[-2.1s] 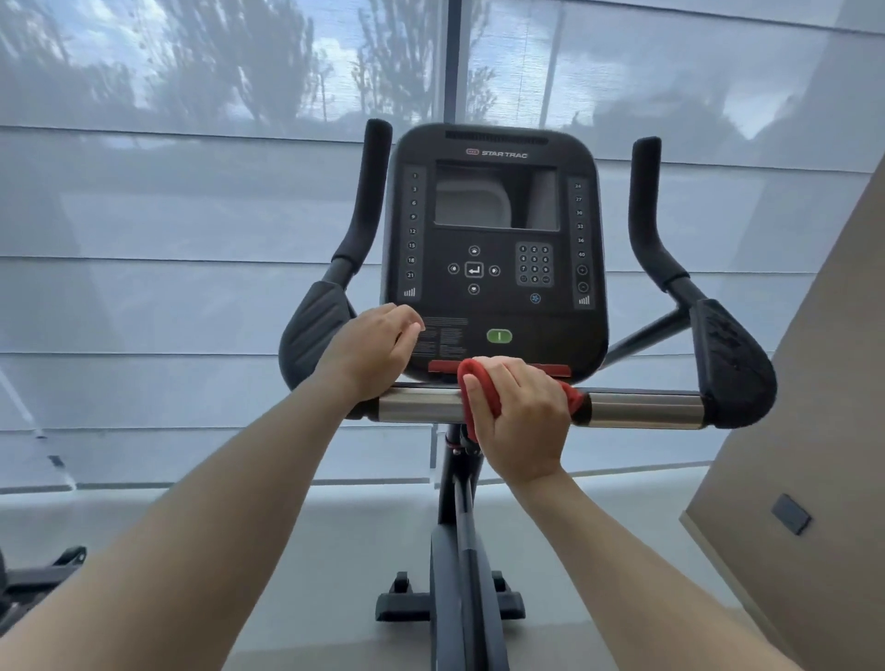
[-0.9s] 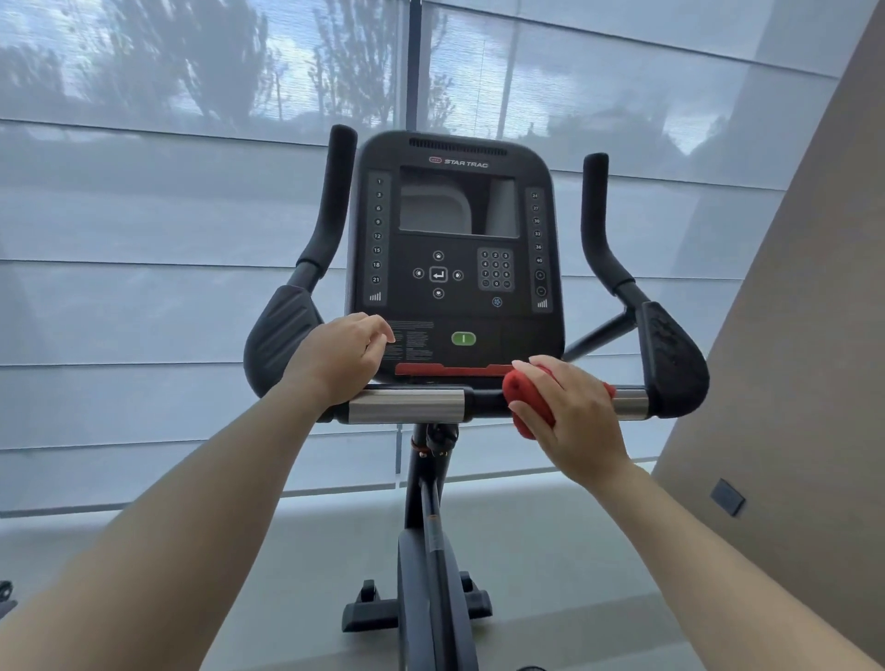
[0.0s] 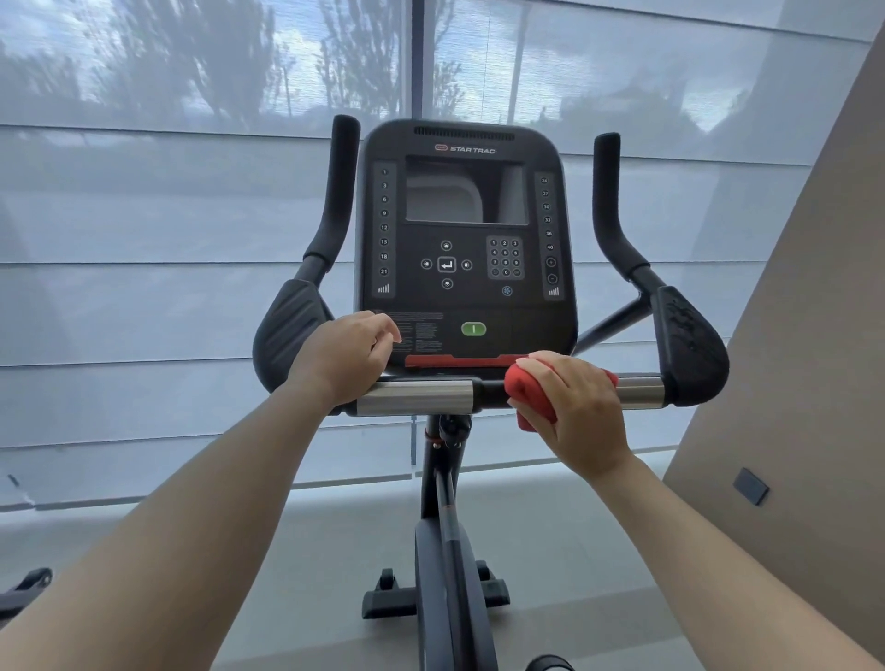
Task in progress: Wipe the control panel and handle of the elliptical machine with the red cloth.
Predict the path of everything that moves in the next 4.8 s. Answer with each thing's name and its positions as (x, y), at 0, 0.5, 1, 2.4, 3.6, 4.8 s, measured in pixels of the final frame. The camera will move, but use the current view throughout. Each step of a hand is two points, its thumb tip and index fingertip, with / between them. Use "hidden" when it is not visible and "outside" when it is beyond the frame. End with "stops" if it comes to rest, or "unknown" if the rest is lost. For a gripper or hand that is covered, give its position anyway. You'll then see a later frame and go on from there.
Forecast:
red cloth: (543, 390) (594, 388) (693, 354) (678, 367) (694, 315) (658, 288)
left hand: (384, 330)/(396, 338) (396, 326)/(401, 329) (580, 326)/(574, 333) (586, 342)/(588, 354) (590, 341)/(595, 352) (600, 284)/(594, 286)
right hand: (515, 389)/(526, 362) (566, 375)/(571, 360) (677, 343)/(675, 323) (664, 370)/(653, 342) (680, 302)/(671, 289) (654, 277)/(642, 263)

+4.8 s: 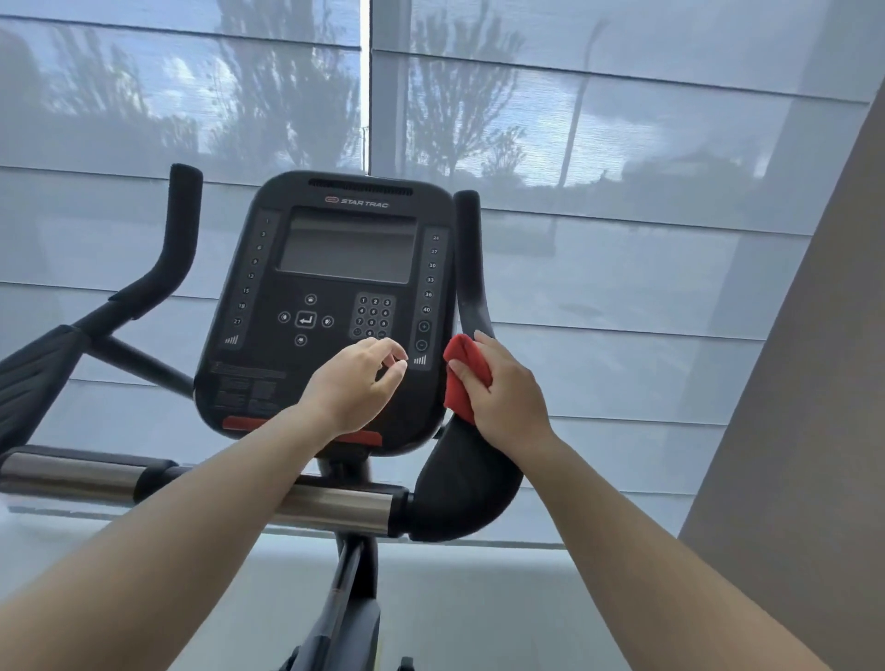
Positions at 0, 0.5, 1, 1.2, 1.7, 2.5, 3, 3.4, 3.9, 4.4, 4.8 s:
red cloth: (467, 372) (494, 226) (470, 236) (471, 235) (457, 229) (470, 214) (439, 210) (449, 221) (461, 255) (509, 255) (472, 258)
left hand: (402, 360)/(406, 361) (414, 304)/(414, 297) (416, 342)/(413, 302) (418, 344)/(414, 304) (414, 347)/(415, 308) stops
right hand: (453, 359)/(459, 340) (489, 208)/(497, 196) (463, 226)/(493, 194) (461, 221)/(493, 188) (444, 204)/(474, 169) (455, 197)/(494, 160) (431, 218)/(441, 191) (431, 220)/(466, 182) (443, 231)/(474, 218) (499, 242)/(522, 206) (448, 269)/(492, 226)

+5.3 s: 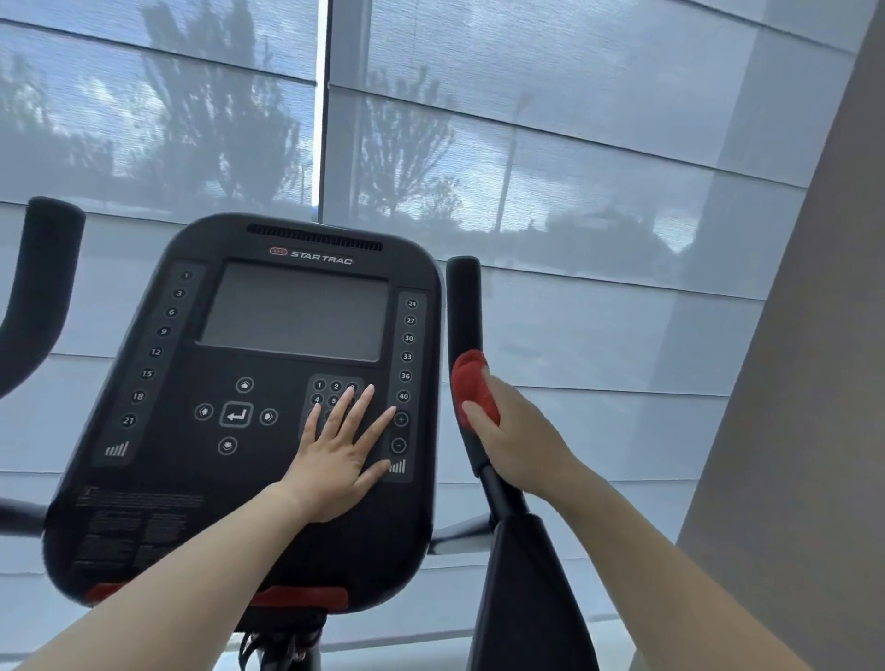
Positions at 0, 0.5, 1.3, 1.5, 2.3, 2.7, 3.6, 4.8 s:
red cloth: (473, 387) (508, 506) outside outside (560, 525) (496, 290) (432, 308) (466, 451)
left hand: (388, 458)/(388, 402) (395, 508)/(401, 448) (390, 670)/(395, 653) (388, 667)/(391, 659) (370, 512)/(373, 513) (366, 404)/(370, 400) (337, 455)/(340, 405) (340, 465)/(347, 418)
right hand: (464, 402)/(459, 392) (496, 502)/(485, 451) outside/(540, 628) outside/(529, 666) (545, 523)/(531, 482) (489, 282)/(498, 248) (422, 293)/(425, 274) (460, 421)/(458, 442)

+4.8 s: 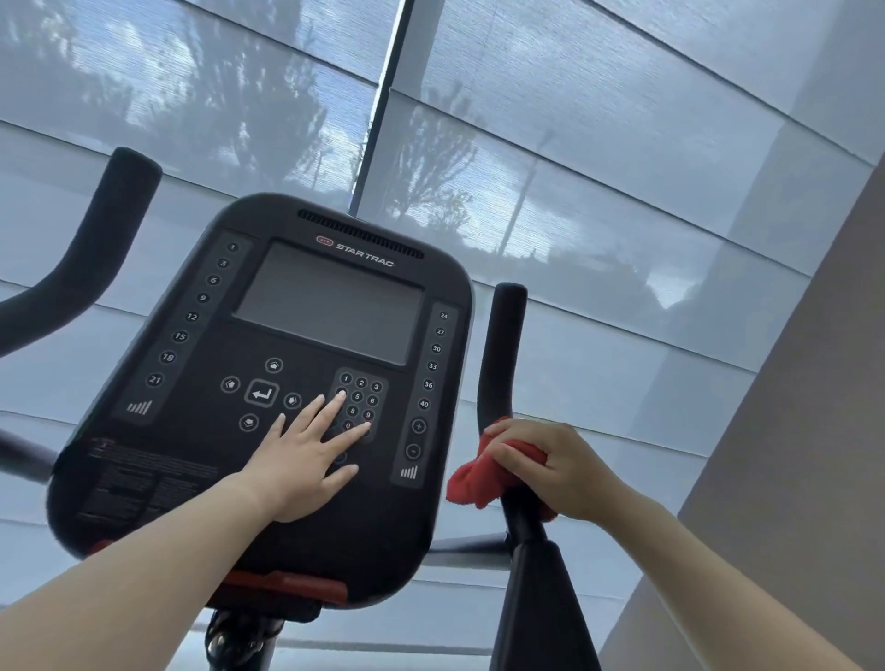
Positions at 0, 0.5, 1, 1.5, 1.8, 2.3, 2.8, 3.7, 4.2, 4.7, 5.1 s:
red cloth: (495, 470) (514, 458) (534, 481) (551, 500) (569, 440) (525, 348) (520, 344) (525, 309) (523, 343) (533, 463) (566, 520)
left hand: (356, 461)/(368, 416) (357, 464)/(369, 416) (352, 466)/(368, 419) (354, 461)/(368, 418) (363, 444)/(376, 402) (390, 415)/(392, 373) (397, 422)/(402, 381) (404, 431)/(395, 385) (386, 433)/(391, 388) (378, 493)/(380, 434) (384, 481)/(388, 433)
right hand: (495, 441)/(485, 460) (521, 443)/(491, 443) (552, 435)/(525, 438) (568, 445)/(539, 448) (588, 379)/(564, 391) (540, 292)/(518, 312) (532, 328)/(516, 292) (528, 314)/(525, 275) (520, 351)/(516, 312) (526, 425)/(510, 427) (542, 464)/(533, 461)

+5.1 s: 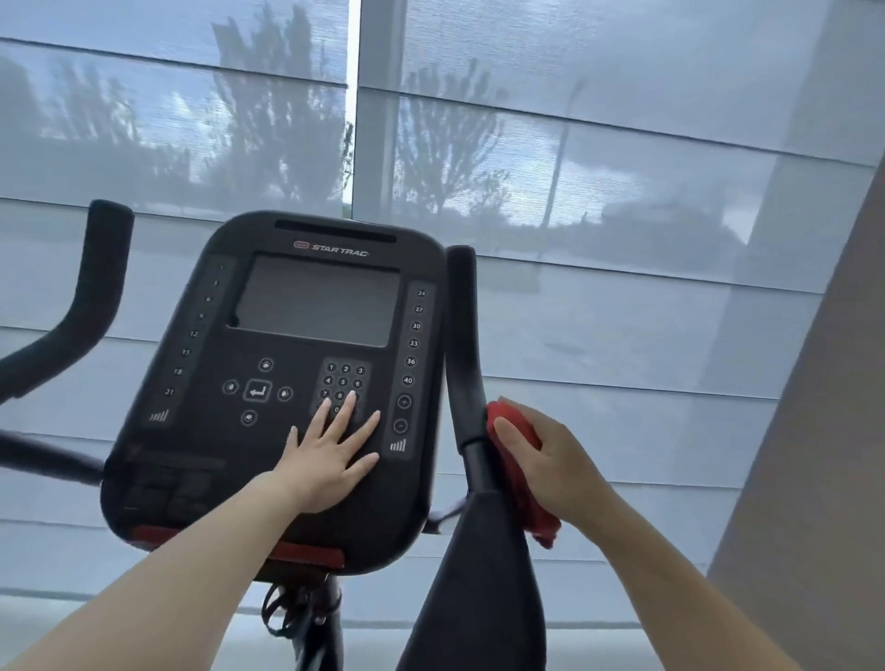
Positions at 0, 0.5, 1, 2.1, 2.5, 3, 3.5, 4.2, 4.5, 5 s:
red cloth: (520, 468) (466, 500) (437, 623) (449, 663) outside outside outside outside outside outside
left hand: (374, 455)/(376, 412) (360, 465)/(367, 428) (279, 561)/(316, 528) (240, 573)/(285, 527) (76, 609)/(135, 569) outside/(52, 563) outside/(21, 583) outside/(41, 569) outside/(151, 667) outside/(183, 601)
right hand: (495, 417)/(480, 414) (452, 510)/(438, 482) outside/(390, 569) (389, 654)/(394, 589) outside outside/(55, 591) outside outside outside/(268, 650) outside/(329, 618)

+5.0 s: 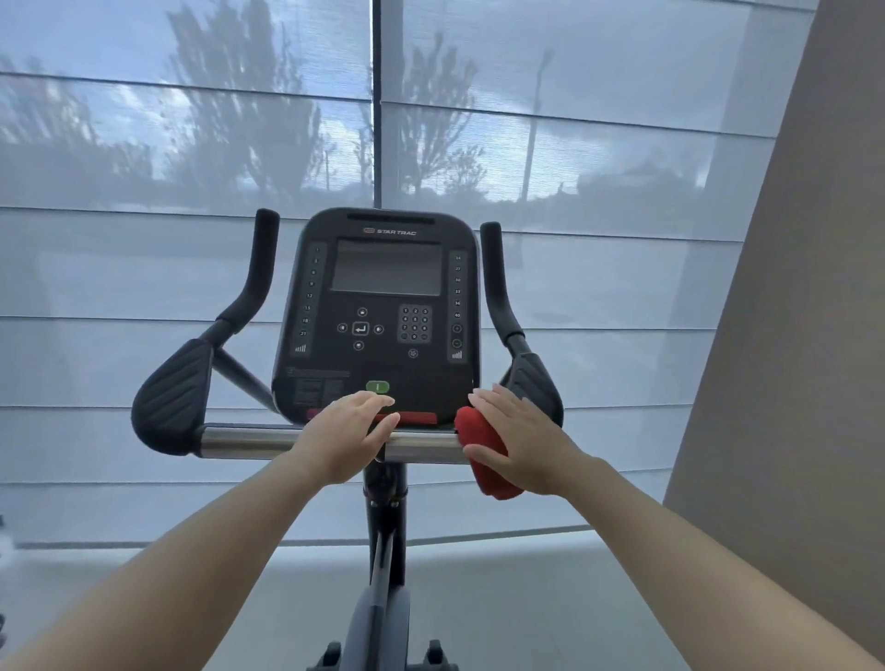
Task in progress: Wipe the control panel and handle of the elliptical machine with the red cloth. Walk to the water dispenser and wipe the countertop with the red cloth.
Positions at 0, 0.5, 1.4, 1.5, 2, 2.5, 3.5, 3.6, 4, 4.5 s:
red cloth: (485, 450) (486, 444) outside outside hidden hidden hidden hidden hidden hidden
left hand: (396, 415)/(393, 399) (407, 410)/(411, 412) outside outside unknown
right hand: (464, 445)/(468, 391) (474, 465)/(475, 411) outside outside unknown

